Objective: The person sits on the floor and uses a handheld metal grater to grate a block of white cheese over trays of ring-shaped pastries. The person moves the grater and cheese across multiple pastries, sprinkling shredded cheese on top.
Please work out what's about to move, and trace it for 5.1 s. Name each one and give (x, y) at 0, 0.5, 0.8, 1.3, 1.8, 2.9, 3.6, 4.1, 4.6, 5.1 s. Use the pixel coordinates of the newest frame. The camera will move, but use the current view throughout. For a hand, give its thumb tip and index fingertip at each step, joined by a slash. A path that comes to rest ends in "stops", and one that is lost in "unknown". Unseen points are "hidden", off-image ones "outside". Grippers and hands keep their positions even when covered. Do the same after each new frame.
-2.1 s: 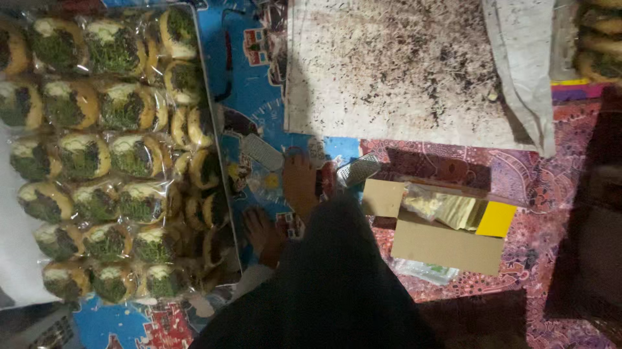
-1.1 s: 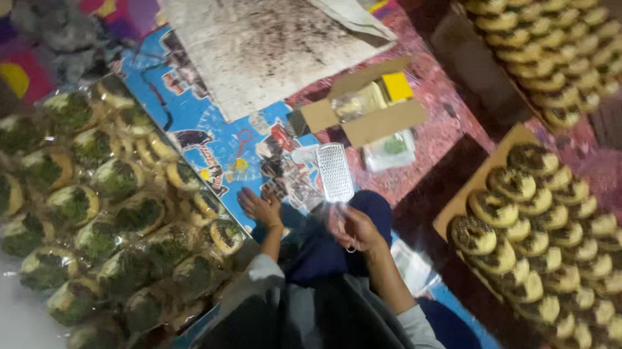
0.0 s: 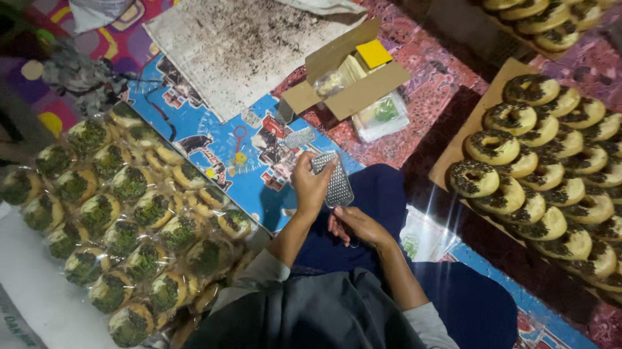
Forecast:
metal hand grater: (333, 180) (340, 170) (343, 171) (353, 151) (382, 136) (402, 154) (372, 160) (383, 160) stops
metal hand grater: (285, 111) (285, 111) (287, 101) (286, 122) (350, 158) (363, 181) (336, 202) (346, 186) (342, 190) (342, 192)
metal hand grater: (298, 138) (298, 138) (298, 138) (298, 138) (298, 138) (298, 138) (298, 138) (297, 142) (296, 145) (290, 149)
left hand: (333, 160)/(323, 162) (290, 124)/(282, 121) (290, 124)/(282, 111) (285, 158)/(279, 152) (329, 188)/(320, 168) (336, 196)/(332, 191) (392, 139)/(385, 129) (326, 130)/(324, 120) (288, 157)/(287, 147) (284, 156)/(284, 156)
right hand: (337, 207)/(333, 229) (343, 195)/(333, 205) (346, 194)/(336, 203) (339, 183)/(335, 183) (344, 171)/(351, 175) (370, 180)/(365, 185) (346, 192)/(345, 201) (359, 187)/(353, 193) stops

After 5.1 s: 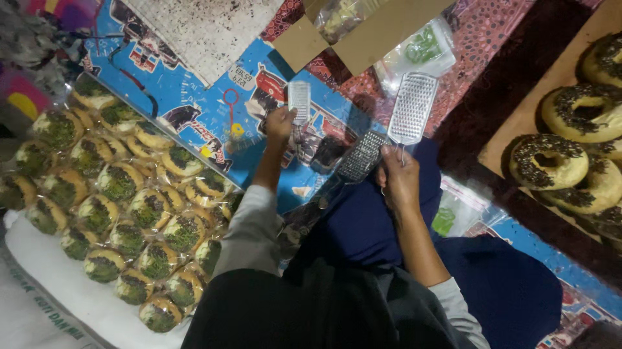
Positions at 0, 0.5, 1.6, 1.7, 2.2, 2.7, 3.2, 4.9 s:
metal hand grater: (412, 110) (394, 102) (363, 102) (352, 106) (375, 136) (347, 111) (351, 112) hidden
metal hand grater: (363, 157) (351, 153) (292, 106) stops
left hand: (295, 108)/(295, 108) (346, 172)/(350, 173) (339, 137)/(339, 131) (349, 140)/(356, 141) (358, 159)/(361, 164) (340, 132)/(334, 114) (341, 130)/(336, 115) unknown
right hand: (385, 146)/(380, 154) (373, 142)/(369, 151) (368, 139)/(352, 160) (369, 141)/(358, 158) (385, 124)/(379, 126) (413, 91)/(417, 93) outside (569, 282)/(567, 254)

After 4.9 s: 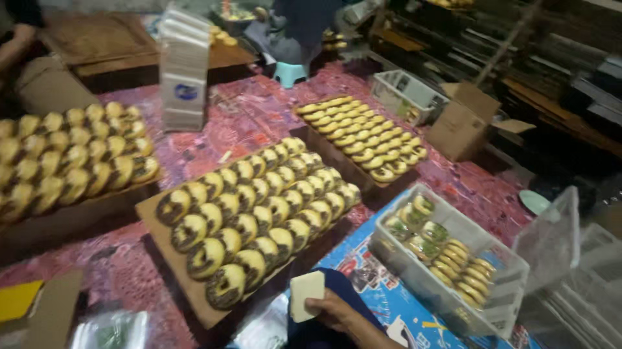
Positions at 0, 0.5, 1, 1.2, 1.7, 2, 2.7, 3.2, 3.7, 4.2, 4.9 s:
metal hand grater: hidden hidden outside (185, 334) (218, 311) (218, 308) (226, 309) (229, 335) (224, 307) (231, 318) (241, 297)
block of white cheese: (307, 296) (315, 298) (304, 293) (285, 289) (222, 305) (222, 302) (221, 290) (230, 283) (227, 301) (222, 285) (243, 283)
right hand: (309, 300)/(297, 289) (321, 297)/(311, 291) (301, 295)/(299, 285) (280, 292)/(281, 278) (216, 311)/(223, 285) (216, 308)/(227, 283) (217, 290)/(226, 269) (224, 289)/(234, 262) (224, 305)/(226, 275) (219, 288)/(225, 262) (241, 288)/(236, 256)

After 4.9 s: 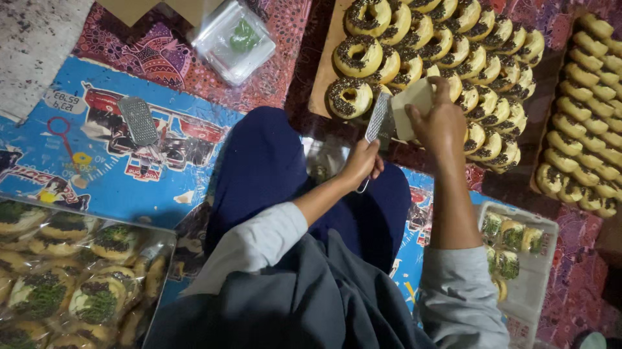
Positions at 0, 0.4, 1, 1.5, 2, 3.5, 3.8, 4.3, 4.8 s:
metal hand grater: (378, 118) (380, 119) (375, 146) (378, 133) (378, 119) (394, 124) (393, 133) (394, 148) (407, 130)
block of white cheese: (412, 108) (399, 108) (402, 104) (426, 115) (395, 106) (415, 112) (413, 109) (444, 111) (429, 123)
left hand: (376, 142)/(379, 156) (378, 144)/(382, 136) (367, 167)/(368, 175) (373, 153)/(373, 172) (376, 150)/(379, 151) (394, 150)/(399, 150) (393, 154)/(394, 159) (388, 166)/(389, 177) (403, 153)/(410, 153)
right hand: (408, 109)/(433, 80) (396, 104)/(416, 85) (400, 103)/(425, 83) (421, 120)/(447, 87) (391, 111)/(411, 78) (412, 112)/(433, 91) (411, 110)/(430, 90) (442, 111)/(461, 92) (425, 123)/(445, 104)

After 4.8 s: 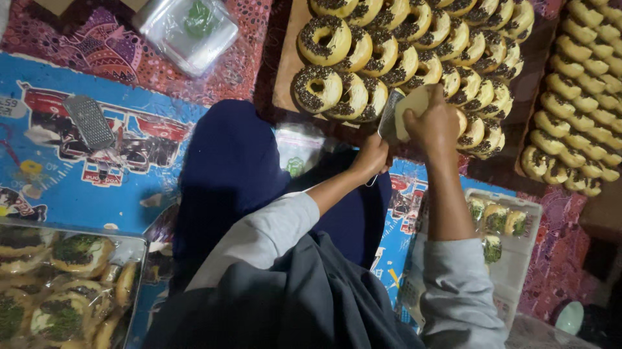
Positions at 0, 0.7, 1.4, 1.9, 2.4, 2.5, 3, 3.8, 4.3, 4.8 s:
metal hand grater: (390, 116) (374, 148) (125, 88) (89, 80) stops
metal hand grater: (89, 122) (89, 122) (89, 122) (85, 112) (89, 103) (146, 78) (384, 118) (387, 122) (388, 151) (408, 131)
block of white cheese: (412, 110) (406, 101) (378, 188) (375, 175) (389, 177) (397, 175) (424, 118) (406, 106) (418, 104) (435, 127)
left hand: (386, 141)/(394, 140) (364, 169)/(364, 177) (160, 113)/(162, 108) (105, 136)/(85, 141) (154, 146)/(149, 142) (182, 137)/(185, 136) (374, 140)/(376, 147) (382, 152)/(385, 143) (382, 174)/(382, 180) (401, 156)/(404, 160)
right hand: (408, 110)/(430, 88) (408, 103)/(432, 83) (385, 189)/(386, 172) (385, 174)/(376, 162) (399, 179)/(391, 172) (403, 176)/(400, 171) (416, 121)/(451, 95) (403, 109)/(424, 87) (414, 107)/(436, 85) (431, 128)/(451, 105)

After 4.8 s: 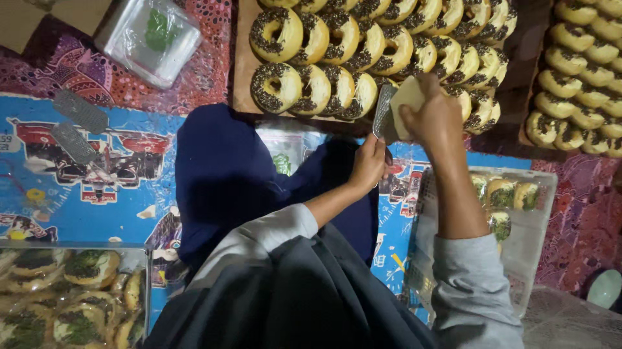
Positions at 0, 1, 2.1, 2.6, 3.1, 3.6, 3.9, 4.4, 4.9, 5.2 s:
metal hand grater: (384, 112) (380, 145) (405, 125) (421, 138) (427, 108) (438, 129) (448, 110) (445, 123) (463, 131) (465, 118)
block of white cheese: (407, 105) (436, 95) (422, 106) (468, 100) (448, 97) (480, 93) (478, 109) (467, 104) (508, 113) (493, 117)
left hand: (382, 141)/(387, 144) (367, 173)/(373, 174) (403, 150)/(404, 154) (410, 160)/(414, 165) (427, 132)/(428, 137) (427, 155)/(430, 158) (443, 137)/(446, 140) (438, 148)/(436, 154) (449, 155)/(450, 161) (458, 144)/(459, 147)
right hand: (403, 107)/(422, 77) (434, 98)/(448, 77) (420, 109)/(433, 81) (463, 102)/(484, 73) (446, 98)/(462, 71) (475, 95)/(495, 69) (477, 110)/(494, 85) (465, 105)/(481, 83) (506, 113)/(527, 90) (491, 115)/(508, 94)

